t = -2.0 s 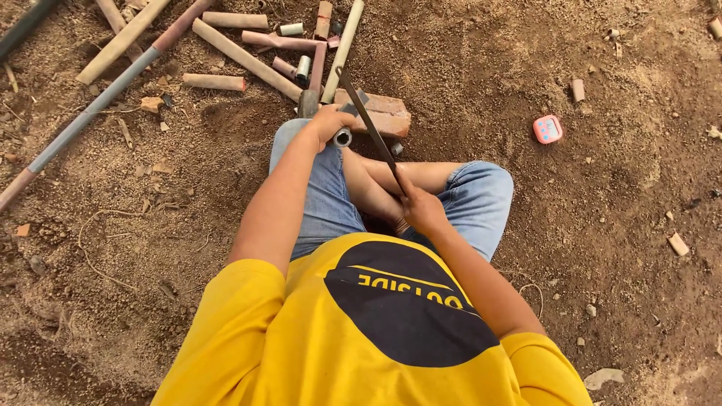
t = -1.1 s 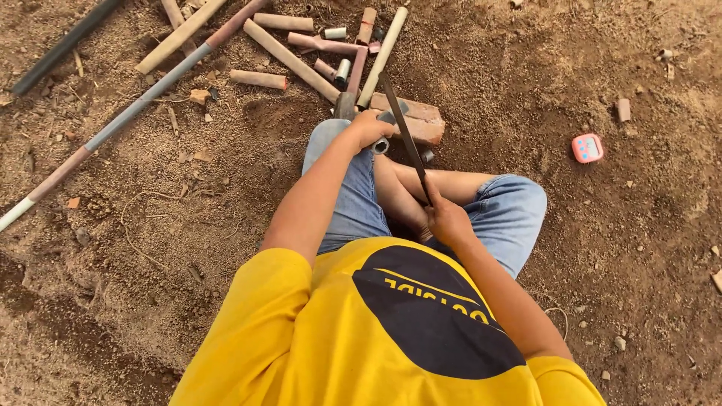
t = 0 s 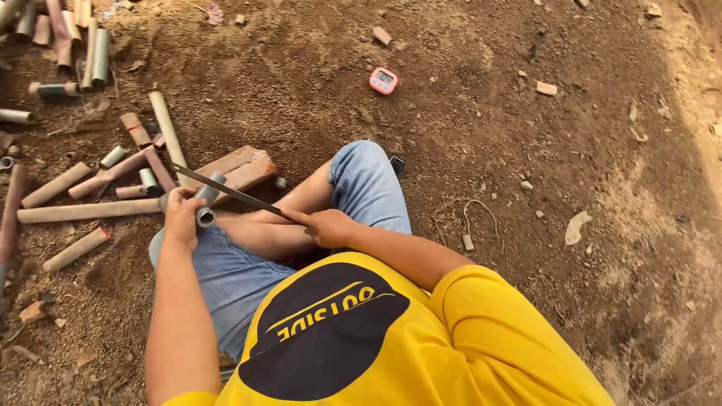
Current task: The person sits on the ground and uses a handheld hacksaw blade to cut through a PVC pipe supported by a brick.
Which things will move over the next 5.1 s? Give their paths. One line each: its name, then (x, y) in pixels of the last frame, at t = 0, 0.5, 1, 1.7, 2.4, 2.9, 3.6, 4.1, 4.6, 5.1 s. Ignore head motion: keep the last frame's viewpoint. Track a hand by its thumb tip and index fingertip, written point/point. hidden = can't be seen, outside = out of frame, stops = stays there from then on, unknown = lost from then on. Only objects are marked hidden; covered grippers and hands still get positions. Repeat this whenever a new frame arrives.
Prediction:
gray PVC pipe with elbow fitting: (208, 197) (193, 197) (190, 198) (147, 245) (48, 375) (28, 374) outside outside outside outside
hacksaw blade with black taped handle: (235, 193) (239, 193) (263, 170) (255, 175) (236, 190) (196, 222) (250, 178) (237, 183) (235, 184) (268, 174)
left hand: (205, 198)/(193, 190) (192, 196)/(184, 186) (211, 209)/(186, 181) (179, 252)/(131, 224) (71, 373)/(16, 362) outside outside outside outside outside
right hand: (307, 231)/(282, 211) (308, 222)/(293, 197) (313, 197)/(303, 176) (309, 204)/(299, 184) (306, 217)/(292, 197) (292, 237)/(271, 219) (325, 216)/(310, 196) (322, 219)/(305, 200) (319, 217)/(302, 198) (341, 215)/(326, 194)

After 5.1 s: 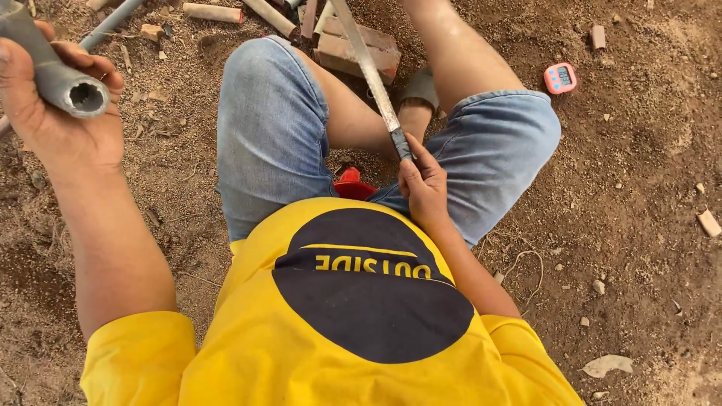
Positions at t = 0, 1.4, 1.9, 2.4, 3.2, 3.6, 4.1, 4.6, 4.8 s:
gray PVC pipe with elbow fitting: (51, 70) (111, 29) (222, 86) (326, 61) (307, 59) (313, 68) (316, 73) stops
hacksaw blade with black taped handle: (373, 79) (417, 68) (329, 101) (328, 53) (326, 59) (327, 69) (325, 66) (322, 63) (327, 72)
left hand: (2, 61)/(39, 33) (119, 45)/(126, 20) (224, 98)/(221, 83) (316, 79)/(310, 67) (304, 70)/(300, 56) (310, 78)/(307, 67) (309, 81)/(304, 76) stops
right hand: (404, 164)/(406, 137) (425, 150)/(423, 140) (364, 151)/(360, 137) (361, 113)/(356, 83) (356, 117)/(350, 88) (356, 126)/(350, 97) (351, 124)/(349, 94) (348, 124)/(345, 94) (352, 132)/(348, 101)

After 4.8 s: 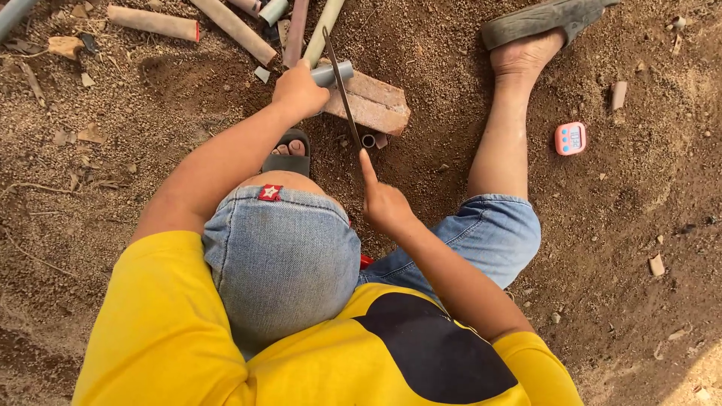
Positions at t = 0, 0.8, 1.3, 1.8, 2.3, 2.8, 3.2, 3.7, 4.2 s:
gray PVC pipe with elbow fitting: (327, 76) (326, 81) (328, 80) (330, 79) (324, 76) (332, 82) (340, 87) (337, 70) (337, 68)
hacksaw blade with black taped handle: (344, 98) (340, 88) (346, 107) (341, 75) (337, 77) (342, 73) (352, 80) (355, 96) (360, 104)
left hand: (317, 93)/(307, 72) (316, 98)/(307, 77) (316, 98)/(307, 76) (319, 98)/(309, 77) (316, 98)/(307, 76) (323, 102)/(312, 81) (344, 101)/(318, 78) (333, 80)/(323, 63) (334, 80)/(324, 60)
right hand: (369, 193)/(368, 150) (366, 181)/(368, 139) (367, 201)/(365, 158) (371, 170)/(370, 128) (370, 170)/(367, 129) (368, 167)/(368, 124) (379, 170)/(380, 129) (380, 189)/(382, 149) (383, 195)/(387, 156)

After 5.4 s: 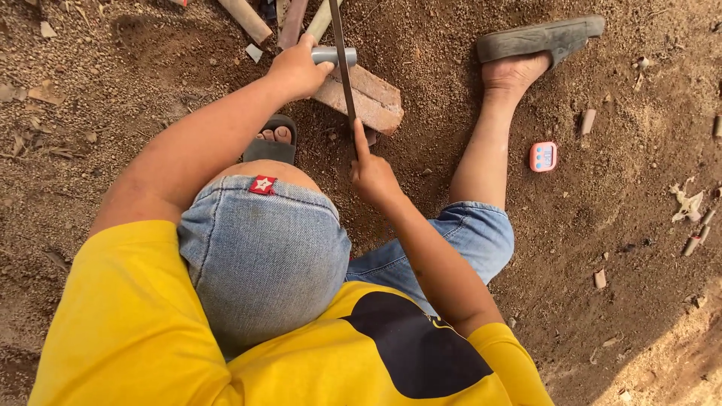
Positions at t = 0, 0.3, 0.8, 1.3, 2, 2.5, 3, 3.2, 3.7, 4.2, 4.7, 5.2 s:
hacksaw blade with black taped handle: (344, 68) (345, 106) (346, 97) (345, 101) (342, 75) (341, 71) (339, 69) (338, 64) (338, 61) (339, 53) (338, 55) (339, 60)
right hand: (357, 168)/(362, 123) (357, 199)/(360, 158) (358, 194)/(364, 152) (359, 200)/(364, 158) (356, 177)/(361, 137) (354, 175)/(361, 134) (357, 174)/(364, 132) (355, 171)/(363, 129) (353, 170)/(361, 125) stops

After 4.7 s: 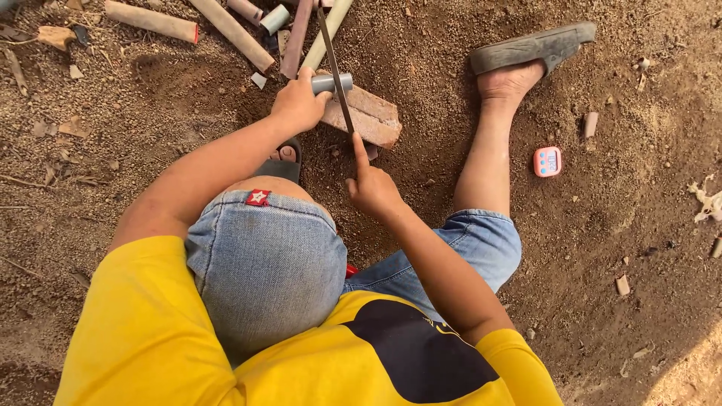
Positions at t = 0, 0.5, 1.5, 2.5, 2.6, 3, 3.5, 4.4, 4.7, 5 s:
hacksaw blade with black taped handle: (337, 79) (339, 83) (345, 108) (350, 124) (346, 109) (346, 132) (348, 129) (343, 94) (351, 123) (346, 114)
right hand: (355, 185)/(363, 136) (354, 188)/(363, 139) (363, 202)/(363, 161) (366, 214)/(370, 176) (366, 204)/(369, 165) (361, 220)/(362, 182) (363, 218)/(367, 180) (346, 196)/(363, 144) (356, 219)/(371, 173) (349, 212)/(366, 165)

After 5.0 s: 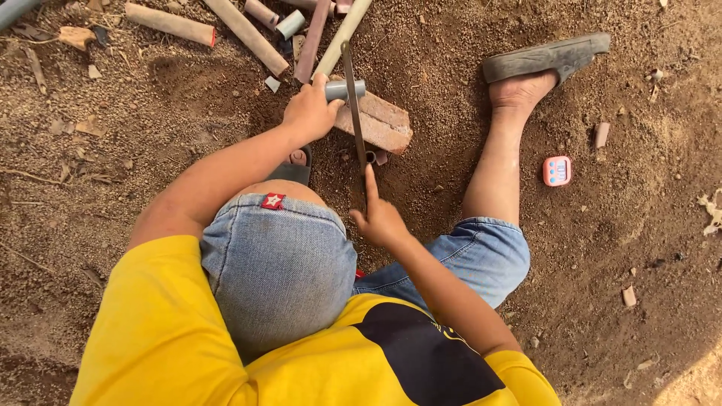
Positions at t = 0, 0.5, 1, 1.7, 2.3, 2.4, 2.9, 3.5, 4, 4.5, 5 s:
hacksaw blade with black taped handle: (355, 113) (348, 100) (346, 95) (350, 127) (355, 132) (354, 126) (356, 136) (355, 122) (353, 134) (356, 137) (353, 140)
right hand: (355, 211)/(374, 164) (355, 201)/(366, 157) (358, 198)/(365, 154) (360, 218)/(369, 178) (360, 222)/(372, 183) (362, 216)/(372, 177) (366, 219)/(372, 184) (365, 210)/(372, 173) (358, 222)/(368, 183) (356, 223)/(370, 184) (360, 225)/(362, 189)

